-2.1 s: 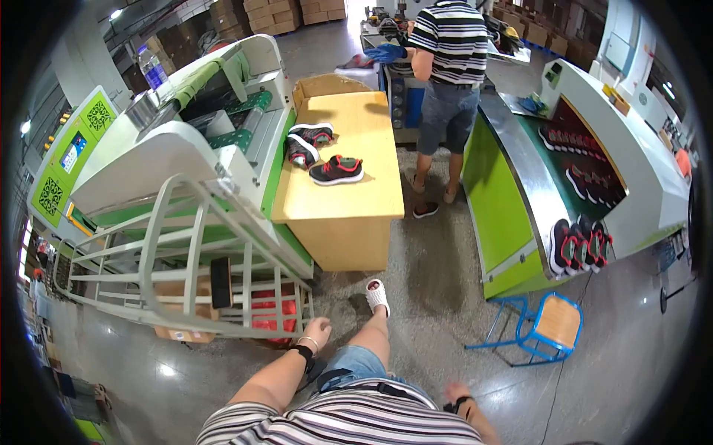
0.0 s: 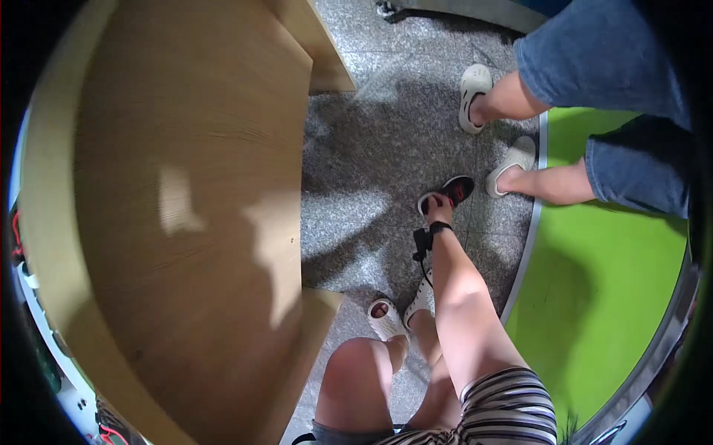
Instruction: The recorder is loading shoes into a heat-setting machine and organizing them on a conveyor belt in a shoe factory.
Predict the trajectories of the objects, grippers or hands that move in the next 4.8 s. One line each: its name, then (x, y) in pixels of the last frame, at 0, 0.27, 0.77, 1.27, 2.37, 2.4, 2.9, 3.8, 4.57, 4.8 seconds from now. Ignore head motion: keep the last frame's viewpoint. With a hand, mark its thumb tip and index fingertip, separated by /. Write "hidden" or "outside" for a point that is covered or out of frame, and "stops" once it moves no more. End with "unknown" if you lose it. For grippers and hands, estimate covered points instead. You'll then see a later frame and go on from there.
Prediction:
black and red sneaker: (448, 195) (454, 223) hidden (96, 423) hidden hidden hidden hidden hidden hidden
black and red sneaker: (65, 302) (65, 302) (65, 302) (65, 302) (65, 302) (65, 302) (69, 283) (128, 405) (140, 399) (140, 399)
black and red sneaker: hidden hidden hidden hidden hidden hidden (58, 320) (124, 426) (121, 427) hidden
black and red sneaker: (41, 271) (41, 271) (41, 271) (41, 271) (41, 271) (41, 271) (41, 271) (76, 336) hidden hidden
left hand: (185, 416)/(174, 403) (188, 424)/(173, 410) (199, 425)/(153, 401) (140, 398)/(134, 373) unknown
right hand: (428, 194)/(434, 190) (440, 233)/(439, 230) outside (181, 424)/(131, 374) unknown

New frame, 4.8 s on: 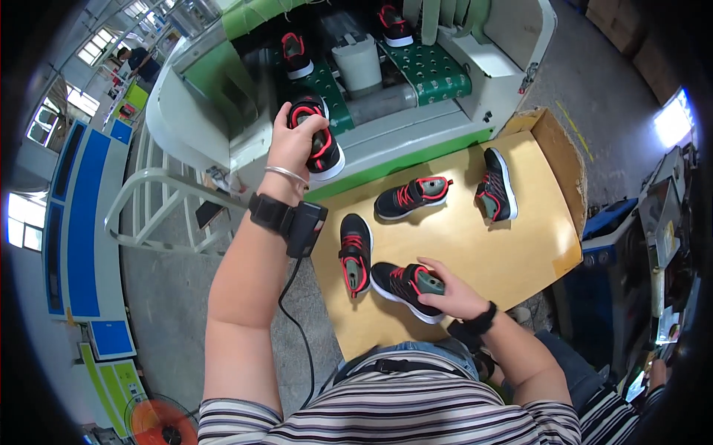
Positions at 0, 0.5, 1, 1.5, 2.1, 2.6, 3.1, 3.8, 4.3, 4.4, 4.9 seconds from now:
black and red sneaker: (355, 254) (355, 254) (355, 254) (355, 254) (355, 254) (355, 254) (355, 254) (355, 254) (338, 271) (332, 275) (308, 131)
black and red sneaker: (407, 291) (421, 49) (398, 45) (398, 45) (398, 45) (398, 45) (398, 45) hidden hidden hidden hidden
black and red sneaker: (317, 139) (279, 49) stops
black and red sneaker: (497, 185) (497, 185) (498, 177) (457, 245) (326, 226) (308, 121) (281, 95) stops
black and red sneaker: (412, 197) (412, 197) (421, 200) (417, 270) (393, 272) (395, 259) (413, 61) (390, 46) stops
black and red sneaker: hidden hidden hidden hidden hidden (417, 194) (417, 194) (391, 232) (350, 246) (358, 261) (399, 289)
left hand: (322, 118)/(305, 102) (390, 131)/(374, 100) (425, 210)/(431, 192) (410, 281)/(396, 247) (339, 254)/(312, 211) (320, 128)/(284, 111) (320, 150)/(288, 116) (394, 246)/(375, 223) (361, 301)/(326, 278) (354, 298)/(320, 273) (334, 149)/(292, 123)
right hand: (421, 303)/(421, 259) (425, 78)/(439, 44) (497, 208)/(510, 175) (458, 261)/(469, 236) (405, 303)/(409, 262) (416, 283)/(433, 234) (413, 78)/(442, 49) (439, 287)/(440, 279) (363, 265)/(361, 227) (383, 270)/(372, 238) (417, 310)/(419, 275)

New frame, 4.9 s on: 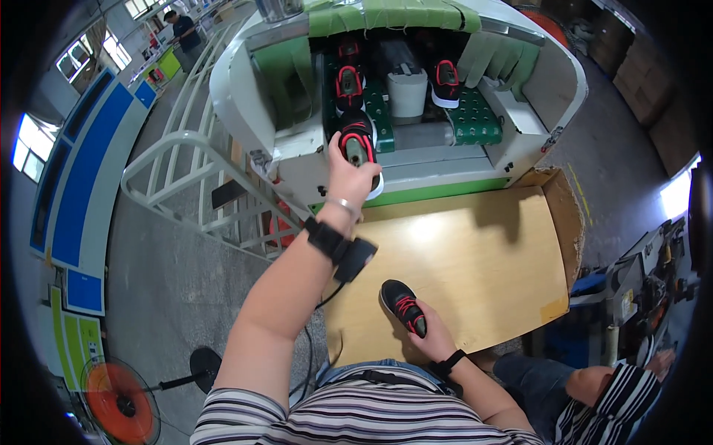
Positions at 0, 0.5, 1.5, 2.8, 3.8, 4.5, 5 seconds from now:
black and red sneaker: (358, 145) (356, 142) (360, 78) stops
black and red sneaker: (403, 308) (481, 120) (467, 101) (467, 101) (467, 101) (467, 101) hidden
black and red sneaker: hidden hidden (517, 222) (379, 276) stops
left hand: (376, 168)/(341, 134) (376, 157)/(341, 123) (367, 320)/(352, 280) (362, 265)/(359, 237) (361, 295)/(355, 245) (115, 324)/(145, 366) (128, 298)/(159, 316)
right hand: (411, 333)/(420, 300) (481, 149)/(507, 125) (509, 219)/(531, 212) (376, 363)/(398, 344) (383, 372)/(403, 356) (385, 378)/(402, 357) (388, 375)/(403, 356)

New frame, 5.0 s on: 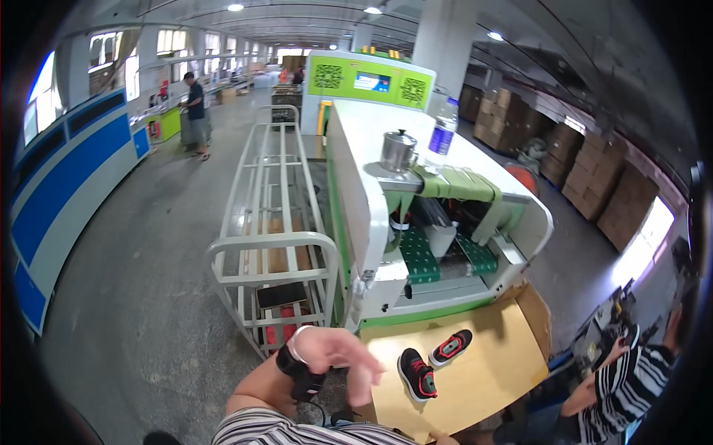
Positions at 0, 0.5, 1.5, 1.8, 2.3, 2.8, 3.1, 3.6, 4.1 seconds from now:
black and red sneaker: (417, 375) (417, 375) (417, 375) (417, 370) (424, 346) (436, 243) stops
black and red sneaker: (451, 348) (451, 348) (451, 348) (451, 348) (467, 342) (484, 242) stops
black and red sneaker: hidden hidden (492, 319) (492, 319) (492, 319) (492, 319) (495, 317) (446, 367) (424, 389)
left hand: (305, 376)/(377, 383) (452, 375)/(467, 367) (384, 392)/(396, 411) (429, 382)/(400, 362) (417, 352)/(412, 334) (436, 253)/(424, 230) (399, 376)/(395, 343) (390, 391)/(386, 356) (384, 391)/(385, 358)
right hand: outside/(429, 436) (419, 443)/(430, 431) outside/(422, 438) (440, 402)/(454, 397) (467, 347)/(477, 339) (476, 257)/(495, 243) (473, 336)/(498, 321) (441, 386)/(458, 372) (415, 406)/(428, 389)

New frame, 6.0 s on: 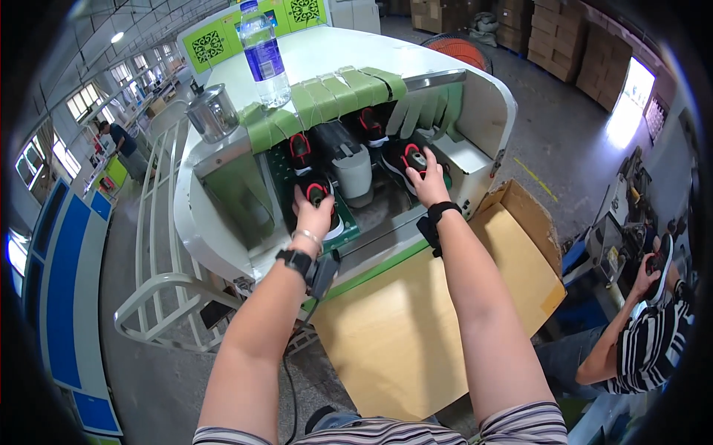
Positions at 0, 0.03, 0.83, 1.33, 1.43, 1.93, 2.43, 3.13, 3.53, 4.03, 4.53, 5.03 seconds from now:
black and red sneaker: (316, 197) (317, 199) (293, 199) (293, 199) (293, 199) (293, 199) (293, 199) (293, 199) (293, 199) hidden hidden hidden
black and red sneaker: (408, 162) (407, 162) (379, 149) (379, 149) (379, 149) (379, 149) (379, 149) (379, 149) hidden hidden hidden hidden
black and red sneaker: hidden hidden hidden hidden hidden hidden (373, 365) (392, 342) stops
left hand: (327, 204)/(295, 187) (328, 207)/(293, 190) (361, 382)/(351, 338) unknown
right hand: (410, 174)/(429, 149) (409, 174)/(430, 148) (396, 410)/(424, 375) (399, 409)/(423, 370) (398, 410)/(422, 372) (398, 414)/(425, 377) (384, 366)/(391, 335) (398, 386)/(414, 352) (404, 420)/(426, 377) stops

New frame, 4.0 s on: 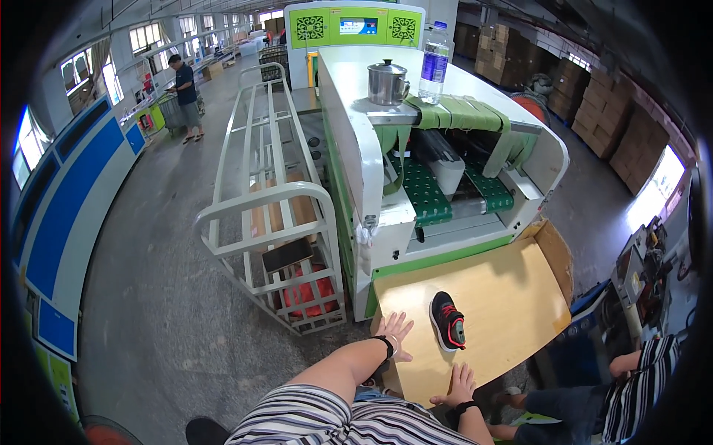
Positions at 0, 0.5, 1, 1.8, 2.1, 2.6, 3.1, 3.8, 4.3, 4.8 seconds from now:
black and red sneaker: (448, 320) (448, 320) (448, 320) (446, 301) (466, 235) (447, 185) (439, 171) stops
black and red sneaker: hidden hidden (485, 267) (485, 267) (490, 264) (512, 237) (498, 164) stops
black and red sneaker: hidden hidden hidden hidden hidden hidden hidden (546, 261) (546, 261) (500, 261)

